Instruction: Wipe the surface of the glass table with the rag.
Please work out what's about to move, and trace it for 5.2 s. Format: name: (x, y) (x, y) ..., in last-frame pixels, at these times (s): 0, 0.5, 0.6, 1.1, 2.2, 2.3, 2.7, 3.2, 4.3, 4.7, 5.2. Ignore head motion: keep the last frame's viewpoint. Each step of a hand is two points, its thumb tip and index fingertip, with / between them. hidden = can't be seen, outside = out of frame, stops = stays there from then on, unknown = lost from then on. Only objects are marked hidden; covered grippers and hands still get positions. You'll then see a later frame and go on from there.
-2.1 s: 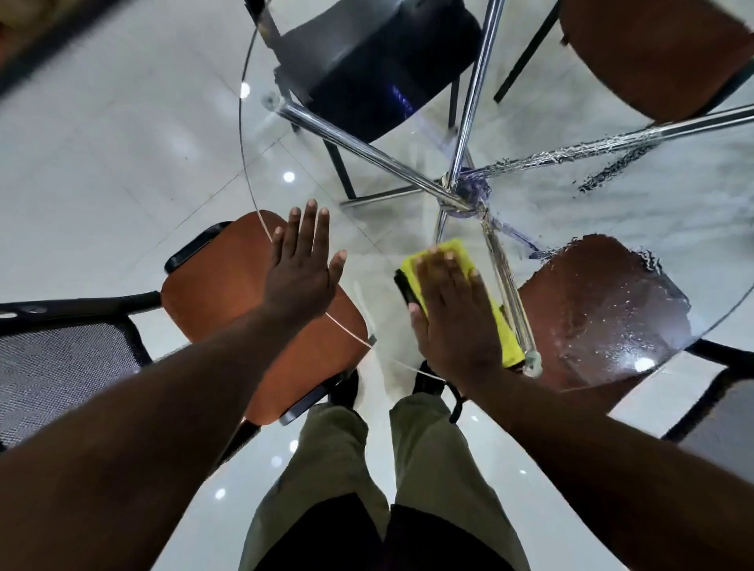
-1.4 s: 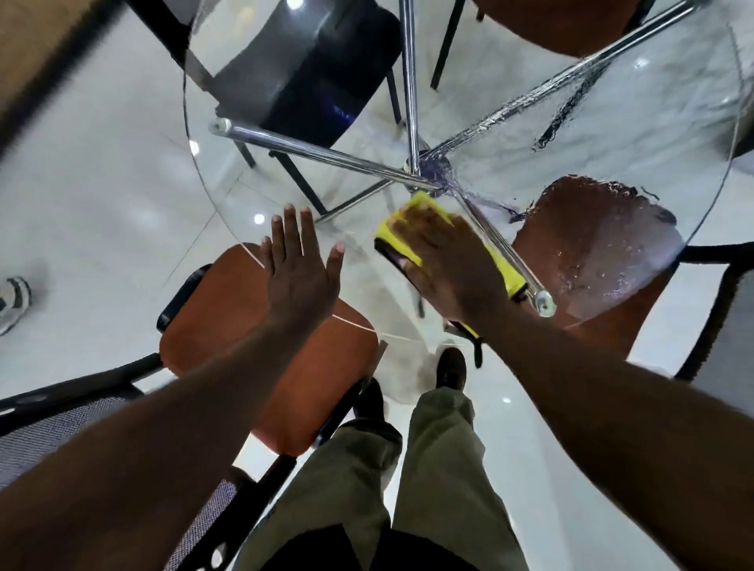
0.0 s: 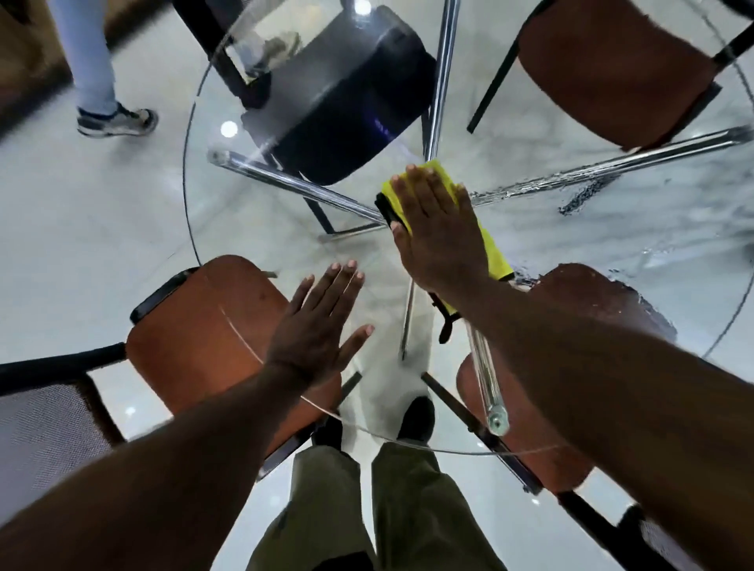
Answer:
yellow rag with black trim: (443, 234) (461, 225) (460, 183) (478, 218) (491, 179) (477, 193) (485, 230) (454, 323) (555, 404) (544, 388) (578, 396)
left hand: (364, 323)/(353, 272) (364, 323)/(351, 272) (364, 324)/(352, 272) (364, 323)/(352, 272) (365, 323)/(354, 272) (364, 324)/(353, 273) (364, 324)/(352, 273) (363, 325)/(353, 274) (429, 359)/(445, 307) stops
right hand: (402, 220)/(406, 175) (418, 203)/(422, 158) (422, 163)/(434, 121) (447, 196)/(441, 155) (459, 157)/(462, 118) (443, 177)/(455, 142) (453, 216)/(461, 181) (422, 326)/(409, 286) (516, 385)/(523, 345) (508, 369)/(506, 330) (546, 378)/(559, 339)

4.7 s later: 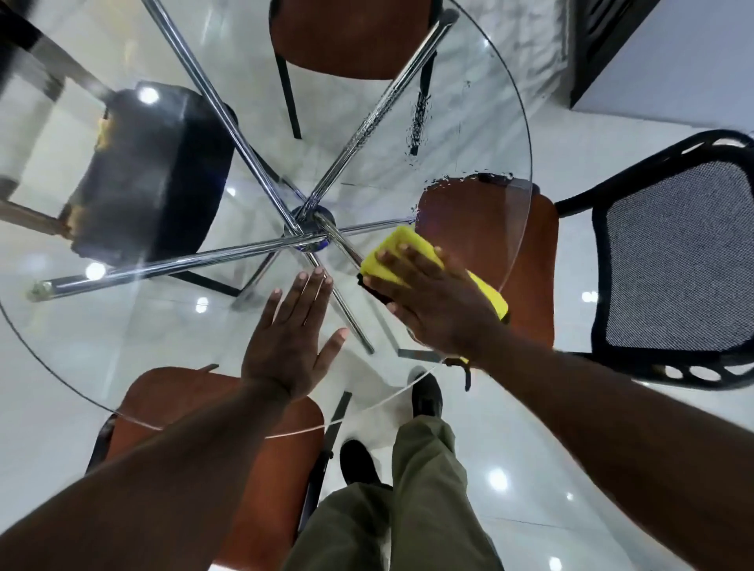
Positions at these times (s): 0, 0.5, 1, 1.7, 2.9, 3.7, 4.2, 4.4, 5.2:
yellow rag with black trim: (432, 286) (461, 274) (491, 281) (498, 272) (436, 256) (396, 194) (482, 179) (469, 207) (517, 189)
left hand: (338, 329)/(320, 279) (338, 329)/(321, 278) (338, 327)/(320, 278) (337, 329)/(318, 278) (338, 330)/(319, 279) (337, 328)/(318, 279) (340, 327)/(320, 278) (364, 299)/(335, 255) (421, 264)/(403, 215)
right hand: (397, 292)/(376, 264) (433, 278)/(419, 242) (494, 248)/(521, 227) (502, 241)/(532, 221) (408, 281)/(379, 255) (370, 214)/(341, 197) (452, 179)/(451, 149) (445, 211)/(423, 186) (493, 173)/(507, 146)

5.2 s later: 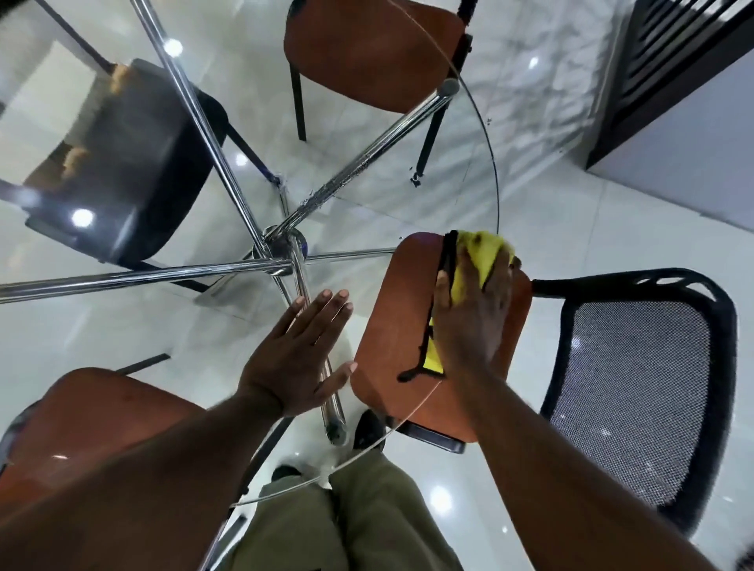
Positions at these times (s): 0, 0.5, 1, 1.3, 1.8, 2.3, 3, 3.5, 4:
yellow rag with black trim: (467, 299) (461, 318) (459, 317) (473, 273) (409, 396) outside outside outside outside
left hand: (348, 357)/(341, 301) (349, 357)/(342, 301) (347, 359)/(342, 302) (348, 358)/(343, 301) (350, 362)/(344, 305) (453, 501)/(456, 381) outside outside outside
right hand: (445, 278)/(468, 250) (474, 273)/(495, 268) (475, 284)/(477, 287) (491, 231)/(487, 243) (430, 370)/(431, 367) outside/(619, 541) unknown

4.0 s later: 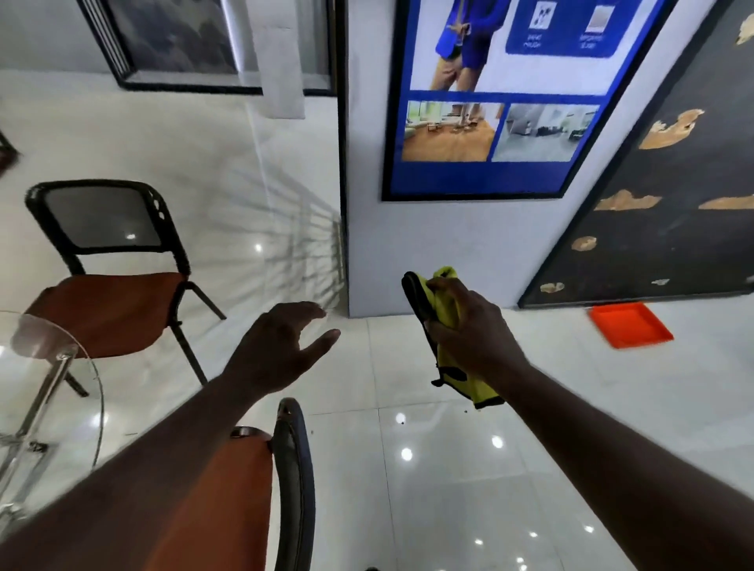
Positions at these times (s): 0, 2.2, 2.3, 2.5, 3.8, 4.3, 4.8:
yellow rag with black trim: (451, 337) outside outside outside outside outside outside
right hand: (427, 312)/(429, 276) outside outside outside outside outside outside

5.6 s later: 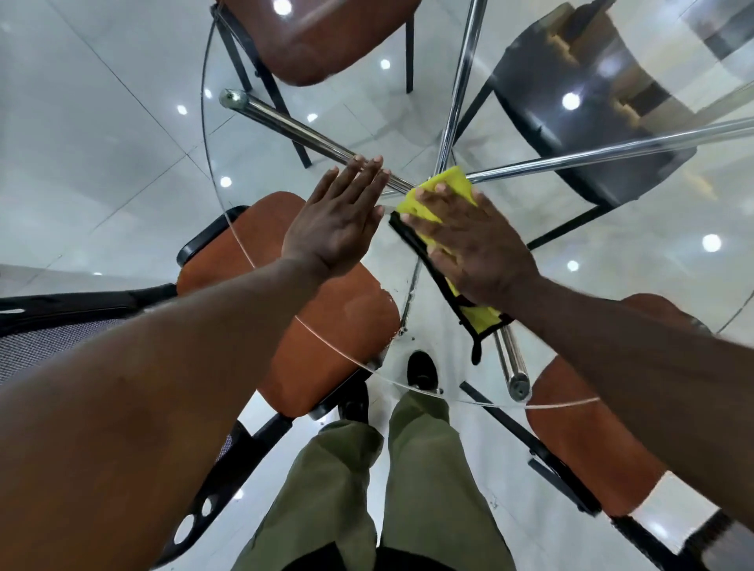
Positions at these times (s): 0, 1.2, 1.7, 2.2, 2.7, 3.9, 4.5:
yellow rag with black trim: (455, 250) (416, 306) (417, 315) (424, 322) (441, 284) (554, 231) (518, 363)
left hand: (376, 205)/(379, 168) (329, 261)/(332, 221) (329, 260)/(332, 218) (330, 260)/(333, 217) (366, 255)/(364, 209) (371, 251)/(371, 206) (371, 254)/(372, 210)
right hand: (433, 243)/(411, 205) (400, 304)/(368, 274) (386, 306)/(374, 266) (394, 317)/(374, 283) (420, 293)/(392, 264) (545, 204)/(569, 169) (507, 357)/(518, 312)

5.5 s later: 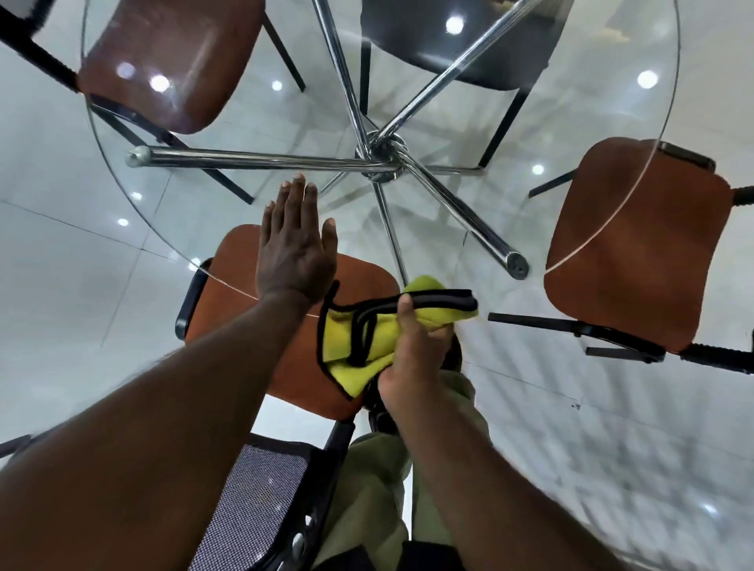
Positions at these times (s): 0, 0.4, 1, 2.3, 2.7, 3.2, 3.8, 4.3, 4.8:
yellow rag with black trim: (386, 332) (428, 339) (464, 345) (415, 173) (395, 144) (395, 141) (496, 195) (523, 121) outside
left hand: (325, 220)/(304, 184) (325, 220)/(304, 184) (325, 220)/(304, 184) (323, 223)/(302, 184) (323, 222)/(301, 185) (324, 223)/(301, 186) (331, 206)/(309, 179) (413, 58)/(391, 22) (406, 53)/(384, 9)
right hand: (403, 291)/(427, 296) (438, 307)/(454, 302) (433, 316)/(455, 279) (385, 188)/(356, 163) (369, 176)/(342, 150) (366, 174)/(336, 144) (477, 232)/(441, 215) (511, 144)/(484, 122) outside

